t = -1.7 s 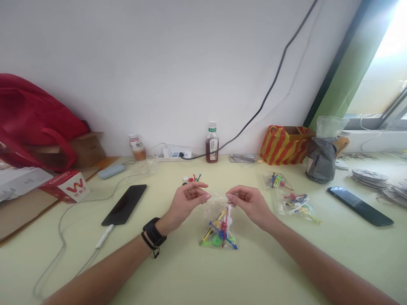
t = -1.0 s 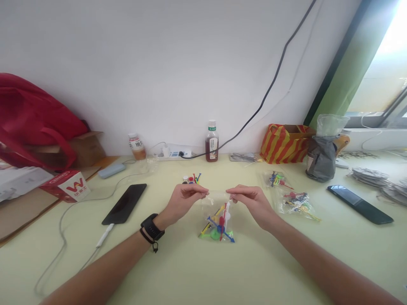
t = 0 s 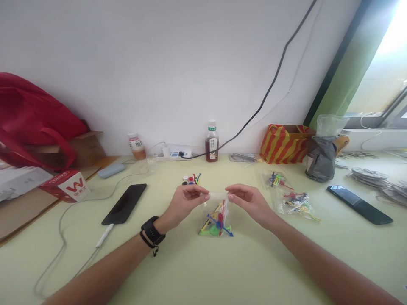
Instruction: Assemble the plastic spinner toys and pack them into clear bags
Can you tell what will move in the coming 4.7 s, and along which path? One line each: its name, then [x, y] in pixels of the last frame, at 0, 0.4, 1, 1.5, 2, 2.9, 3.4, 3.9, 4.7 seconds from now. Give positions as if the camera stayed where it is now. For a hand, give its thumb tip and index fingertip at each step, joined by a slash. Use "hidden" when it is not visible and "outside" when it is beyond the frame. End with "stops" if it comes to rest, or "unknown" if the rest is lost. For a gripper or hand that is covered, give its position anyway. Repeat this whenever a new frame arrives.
clear bag of spinners: [216, 217] [214, 219] [217, 226] [219, 222] [217, 220] [215, 220] [217, 234] [220, 224] [250, 185]
left hand: [210, 198]/[209, 194] [211, 196]/[209, 197] [215, 200]/[215, 198] [211, 200]/[214, 197] [212, 200]/[212, 198] [214, 202]/[217, 199] [217, 208]/[216, 213] [212, 201]/[208, 206] [201, 198]/[202, 185]
right hand: [229, 196]/[226, 193] [227, 199]/[226, 198] [228, 196]/[227, 204] [231, 198]/[224, 197] [227, 199]/[225, 199] [227, 201]/[227, 206] [225, 210]/[229, 217] [229, 206]/[230, 211] [233, 197]/[230, 199]

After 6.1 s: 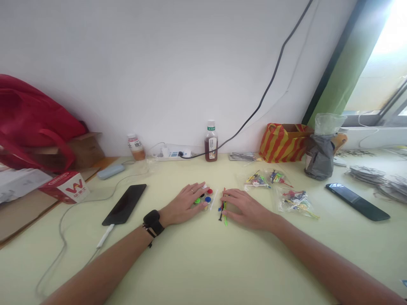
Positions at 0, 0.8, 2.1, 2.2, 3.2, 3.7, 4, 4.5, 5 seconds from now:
red spinner disc: [210, 191] [222, 211] [211, 199] [208, 199] [213, 204] [218, 207] [217, 209] [220, 209] [221, 208]
red spinner arrow: [223, 198] [229, 219] [220, 215] [219, 212] [230, 194] [217, 207] [217, 209] [216, 210] [220, 209]
white spinner disc: [206, 187] [219, 203] [218, 203] [218, 203] [218, 203] hidden hidden hidden hidden
white spinner arrow: [214, 202] [227, 222] [219, 220] stops
blue spinner disc: [208, 199] [215, 209] [215, 209] [215, 209] [215, 209] hidden hidden hidden hidden
blue spinner arrow: [221, 208] [230, 216] [226, 218] stops
green spinner arrow: [226, 215] [234, 224] [228, 226] stops
black spinner arrow: [221, 213] [232, 223] [223, 223] stops
left hand: [206, 204]/[211, 190] [206, 207]/[222, 203] [217, 205]/[216, 200] [215, 207]/[213, 200] [219, 210]/[217, 204] [226, 215]/[227, 207] [227, 214]/[229, 209] [226, 216]/[228, 209] [227, 219]/[227, 206]
right hand: [225, 214]/[220, 204] [234, 208]/[229, 211] [231, 209]/[223, 212] [232, 208]/[224, 211] [236, 198]/[225, 196] [226, 209]/[220, 206] [228, 211]/[224, 209] [229, 212]/[225, 207] [231, 208]/[230, 211]

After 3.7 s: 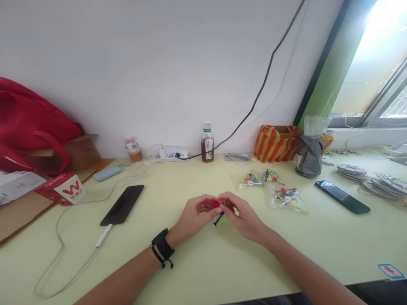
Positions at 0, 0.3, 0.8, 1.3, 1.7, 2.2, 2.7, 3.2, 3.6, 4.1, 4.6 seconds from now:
red spinner arrow: [213, 203] [213, 206] [212, 207] [216, 206] [214, 204] [216, 205] [216, 203] [217, 202] [217, 206] [220, 202] [222, 208]
right hand: [222, 206]/[216, 204] [224, 208]/[220, 206] [225, 210]/[221, 205] [227, 205]/[226, 208] [225, 206]/[222, 208] [226, 206]/[223, 209] [250, 205]/[247, 202] [238, 213]/[226, 201] [226, 205]/[220, 200] [229, 208]/[231, 221] [222, 209]/[224, 213]

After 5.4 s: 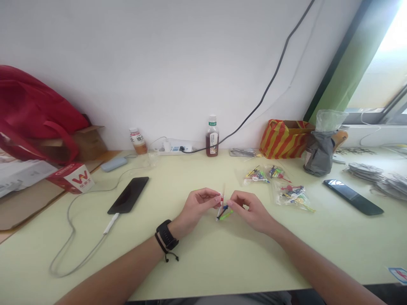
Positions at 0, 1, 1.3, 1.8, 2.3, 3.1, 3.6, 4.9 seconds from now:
red spinner disc: [221, 200] [251, 176] [250, 175] [234, 190] [234, 190] hidden hidden hidden
red spinner arrow: [223, 198] [252, 174] [253, 174] [234, 188] stops
white spinner disc: hidden [219, 194] [219, 194] [216, 197] [212, 189] [219, 198] [221, 199] [224, 205]
white spinner arrow: [220, 208] [220, 208] [220, 208] [220, 208] [217, 216] [217, 198] [223, 197] [225, 206]
left hand: [222, 200]/[221, 198] [215, 199]/[217, 197] [215, 197]/[218, 194] [214, 201]/[221, 198] [217, 193]/[218, 188] [225, 203]/[227, 194] [224, 204]/[223, 197] [225, 204]/[225, 203]
right hand: [228, 202]/[235, 211] [250, 176]/[252, 176] [250, 176]/[251, 176] [234, 192]/[229, 192] [223, 210]/[221, 215] [228, 198]/[220, 196] [228, 199]/[225, 195] [231, 193]/[226, 190]

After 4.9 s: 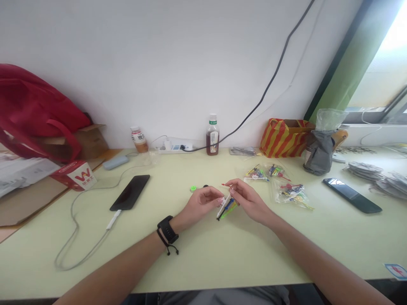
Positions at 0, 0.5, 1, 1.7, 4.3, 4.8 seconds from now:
white spinner disc: [224, 202] [220, 194] [221, 194] [228, 186] [223, 189] [223, 189]
white spinner arrow: [225, 203] [221, 198] [222, 196] [228, 184] [222, 187] [222, 187]
green spinner arrow: [228, 211] [228, 211] [228, 211] [228, 211] [234, 207] [230, 202]
black spinner arrow: [223, 213] [223, 213] [223, 213] [223, 213] [226, 213] [226, 198]
left hand: [224, 201]/[225, 200] [221, 195]/[221, 190] [221, 196]/[221, 192] [213, 194]/[215, 184] [222, 210]/[229, 212] [218, 202]/[227, 202]
right hand: [230, 190]/[225, 187] [230, 196]/[226, 176] [224, 197]/[225, 204] [232, 187]/[229, 187] unknown

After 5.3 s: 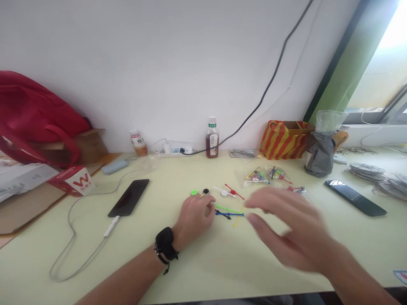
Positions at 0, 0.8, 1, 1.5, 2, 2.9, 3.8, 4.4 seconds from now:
blue spinner disc: hidden [211, 199] [212, 197] [245, 250] [220, 210] [217, 197] [221, 206] [223, 201]
blue spinner arrow: [230, 214] [229, 207] [227, 208] [229, 196] [234, 198] [223, 198] [222, 205] [225, 203]
left hand: [211, 205]/[215, 204] [211, 202]/[215, 200] [213, 200]/[215, 197] [246, 259]/[251, 257] [223, 216]/[226, 211] [225, 207]/[221, 196] [224, 210]/[222, 208] [225, 207]/[223, 201]
right hand: [248, 221]/[246, 215] [235, 206]/[234, 209] [234, 205]/[231, 208] [234, 198]/[231, 201] [236, 201]/[238, 205] [231, 196]/[226, 198] [230, 200]/[226, 195] [234, 198]/[228, 191]

